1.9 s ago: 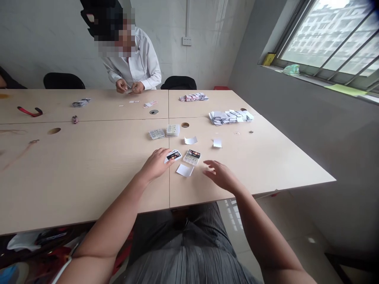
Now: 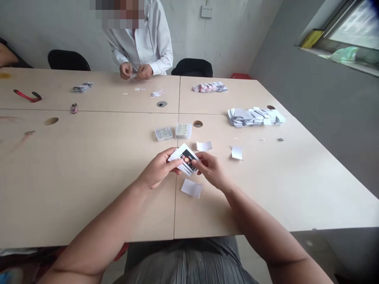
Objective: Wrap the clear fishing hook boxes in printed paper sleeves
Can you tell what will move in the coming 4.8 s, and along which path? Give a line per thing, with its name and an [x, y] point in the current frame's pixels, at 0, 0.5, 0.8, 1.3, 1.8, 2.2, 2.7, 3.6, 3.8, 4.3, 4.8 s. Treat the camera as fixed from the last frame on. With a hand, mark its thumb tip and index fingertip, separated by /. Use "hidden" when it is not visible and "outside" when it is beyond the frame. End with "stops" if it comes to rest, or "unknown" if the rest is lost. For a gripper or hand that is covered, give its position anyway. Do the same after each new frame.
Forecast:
single printed black label: [187, 157] [192, 156] [194, 155] [190, 161] [184, 160] [189, 153] [192, 133] [192, 137] [193, 136] [196, 135] [197, 132]
left hand: [186, 159]/[187, 156] [185, 158]/[185, 159] [183, 161]/[181, 153] [188, 164]/[186, 151] [183, 161]/[174, 142] [183, 154]/[176, 137] [195, 135]/[193, 120] [192, 132]/[191, 133] [191, 131]/[190, 136] [186, 126]/[189, 132] [191, 129]/[189, 134]
right hand: [190, 159]/[190, 160] [196, 158]/[198, 164] [196, 156]/[198, 158] [191, 163]/[196, 157] [197, 170]/[199, 161] [200, 156]/[201, 162] [197, 125]/[201, 123] [197, 132]/[201, 133] [200, 131]/[203, 135] [203, 127]/[206, 132] [205, 127]/[203, 122]

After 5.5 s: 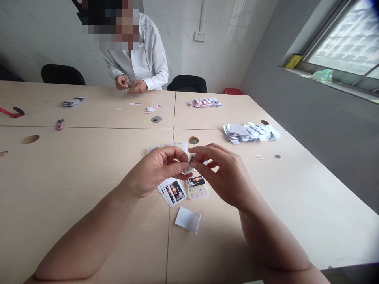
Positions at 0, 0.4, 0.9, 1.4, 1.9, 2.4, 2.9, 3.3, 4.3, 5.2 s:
single printed black label: [191, 162] [190, 163] [190, 163] [192, 166] [191, 166] [192, 167] [190, 164] [190, 164] [191, 165] [191, 174]
left hand: [195, 164]/[189, 166] [196, 174]/[191, 169] [196, 173]/[191, 172] [195, 173]/[191, 171] [195, 170]/[190, 172] [195, 169]/[193, 171] [194, 166]/[191, 169] [193, 175]/[188, 175] [193, 170]/[188, 175] [187, 167]/[186, 173]
right hand: [196, 162]/[187, 154] [192, 164]/[189, 165] [197, 167]/[192, 169] [196, 166]/[193, 170] [198, 165]/[193, 171] [198, 168]/[193, 170] [199, 171]/[191, 166] [193, 169]/[192, 168] [195, 168]/[192, 169] [194, 166]/[187, 159]

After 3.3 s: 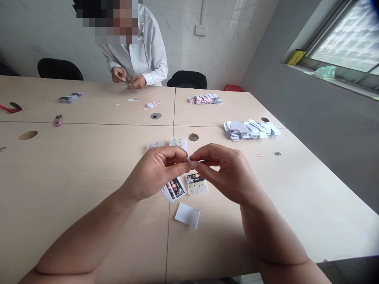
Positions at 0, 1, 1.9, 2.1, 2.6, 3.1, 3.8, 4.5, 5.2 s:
single printed black label: [189, 160] [190, 161] [191, 170] [191, 172] [196, 169] [196, 164] [196, 162] [189, 161] [188, 162]
left hand: [193, 171]/[188, 171] [193, 166]/[188, 171] [187, 163]/[186, 169] [188, 162]/[188, 168] [186, 159]/[187, 167] [184, 153]/[187, 147] [192, 161]/[199, 160] [186, 150]/[186, 152] [183, 154]/[184, 153]
right hand: [193, 165]/[192, 164] [195, 164]/[192, 165] [194, 162]/[187, 155] [194, 163]/[187, 161] [199, 157]/[195, 164] [200, 154]/[198, 157] [200, 155]/[195, 139] [186, 157]/[186, 142] [186, 153]/[184, 149]

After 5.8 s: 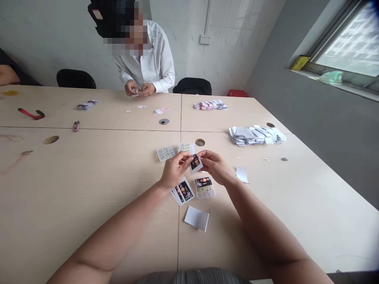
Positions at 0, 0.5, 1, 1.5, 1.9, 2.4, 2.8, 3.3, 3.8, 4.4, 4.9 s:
single printed black label: [196, 163] [201, 160] [202, 163] [201, 153] [207, 149] [213, 148] [219, 153] [214, 158] [215, 155] [212, 156] [209, 157]
clear fishing hook box: [166, 153] [166, 153] [168, 152] [180, 144] [188, 131] [182, 125] [197, 135] [198, 139] [198, 141] [200, 144] [198, 141]
left hand: [194, 158]/[193, 156] [186, 157]/[184, 145] [170, 155]/[169, 150] [177, 156]/[185, 132] [187, 153]/[192, 113] [167, 110]/[194, 119] [189, 126]/[206, 131] [193, 135]/[210, 131] [197, 148]/[213, 134] [200, 158]/[212, 138] [203, 159]/[214, 137]
right hand: [196, 155]/[194, 157] [198, 152]/[197, 155] [199, 153]/[197, 157] [196, 145]/[197, 150] [201, 136]/[202, 144] [211, 138]/[211, 142] [216, 143]/[218, 141] [214, 153]/[211, 152] [212, 154]/[210, 149] [209, 155]/[206, 150] [208, 156]/[206, 151]

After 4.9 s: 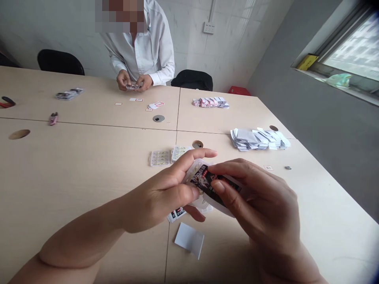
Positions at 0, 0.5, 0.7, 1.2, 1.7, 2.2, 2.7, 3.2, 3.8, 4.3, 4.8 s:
single printed black label: [212, 185] [260, 174] [260, 175] [269, 179] [257, 184] [220, 187] [218, 186] stops
clear fishing hook box: [198, 180] [198, 190] [198, 189] [201, 180] [203, 176] stops
left hand: [203, 187]/[219, 153] [192, 186]/[216, 155] [191, 184]/[216, 155] [198, 192]/[227, 173] [200, 179]/[220, 159] [207, 184]/[220, 150] [206, 176]/[220, 147] [205, 177]/[221, 153] [205, 179]/[223, 152] stops
right hand: [210, 181]/[207, 177] [263, 168]/[261, 157] [263, 166]/[262, 157] [273, 166]/[277, 158] [255, 178]/[251, 170] [220, 182]/[212, 174] [219, 181]/[210, 173] [217, 180]/[208, 171] [217, 179]/[208, 168] [218, 180]/[209, 170] [218, 182]/[213, 178]

